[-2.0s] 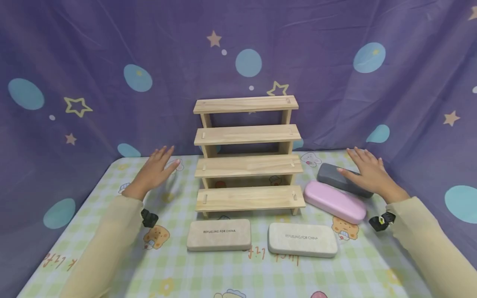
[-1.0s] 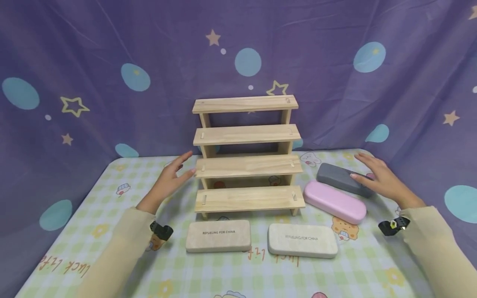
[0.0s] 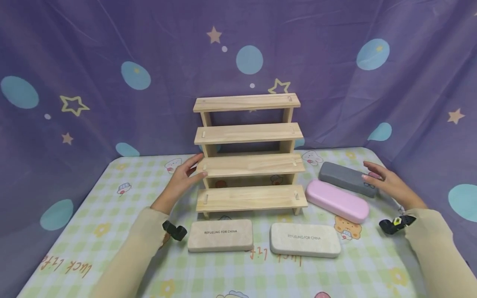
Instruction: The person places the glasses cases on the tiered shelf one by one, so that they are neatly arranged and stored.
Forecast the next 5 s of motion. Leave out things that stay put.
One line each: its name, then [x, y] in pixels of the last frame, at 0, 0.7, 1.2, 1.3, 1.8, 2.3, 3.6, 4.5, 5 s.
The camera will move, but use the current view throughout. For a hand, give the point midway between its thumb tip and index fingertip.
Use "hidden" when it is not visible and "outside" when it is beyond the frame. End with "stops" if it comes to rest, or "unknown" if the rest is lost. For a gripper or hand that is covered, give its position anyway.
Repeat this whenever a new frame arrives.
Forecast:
dark gray glasses case: [348, 179] [348, 179] [348, 178] [349, 178] [349, 178] [350, 178] [347, 141] [296, 107] [274, 95]
right hand: [359, 169] [356, 175] [355, 179] [355, 179] [354, 181] [356, 180] [354, 142] [302, 107] [282, 93]

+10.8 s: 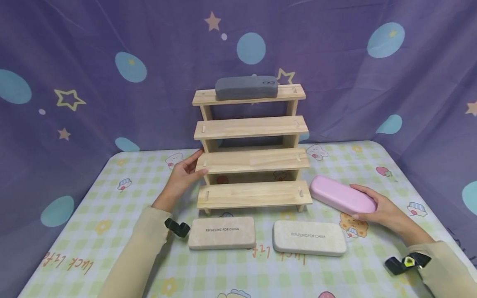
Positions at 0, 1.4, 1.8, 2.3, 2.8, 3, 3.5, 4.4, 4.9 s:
pink glasses case: [343, 197] [345, 196] [347, 195] [353, 186] [354, 169] [346, 163] [317, 147] [269, 121] [254, 122]
right hand: [346, 199] [350, 200] [352, 196] [358, 188] [361, 173] [353, 166] [323, 149] [277, 119] [261, 120]

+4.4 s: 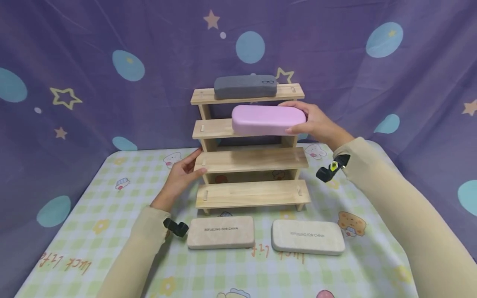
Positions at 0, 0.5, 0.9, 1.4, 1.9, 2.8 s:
pink glasses case: [268, 120] [253, 122] [249, 118] stops
right hand: [276, 119] [260, 119] [256, 116] stops

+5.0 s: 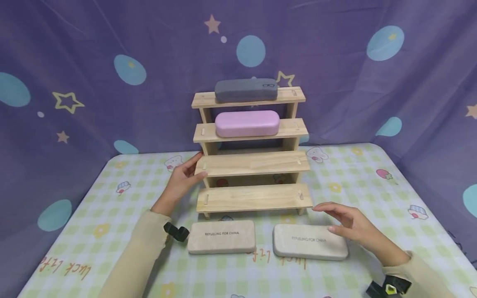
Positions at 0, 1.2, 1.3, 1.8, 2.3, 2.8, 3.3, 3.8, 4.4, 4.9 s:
off-white glasses case: [310, 242] [309, 241] [309, 240] [309, 240] [310, 241] [311, 243] [312, 234] [304, 213] [292, 191] [275, 172]
right hand: [316, 218] [315, 237] [315, 238] [316, 241] [316, 240] [316, 240] [316, 232] [310, 212] [300, 188] [283, 169]

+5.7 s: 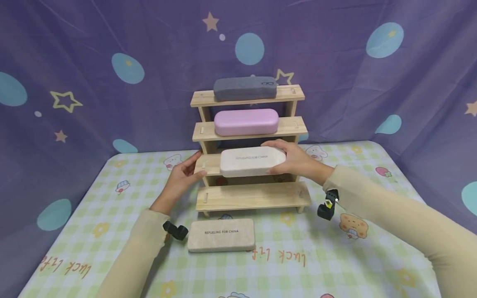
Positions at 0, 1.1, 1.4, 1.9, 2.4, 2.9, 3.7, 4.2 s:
right hand: [258, 158] [258, 156] [268, 157] [261, 185] [242, 219] [233, 238] [232, 231] [230, 234]

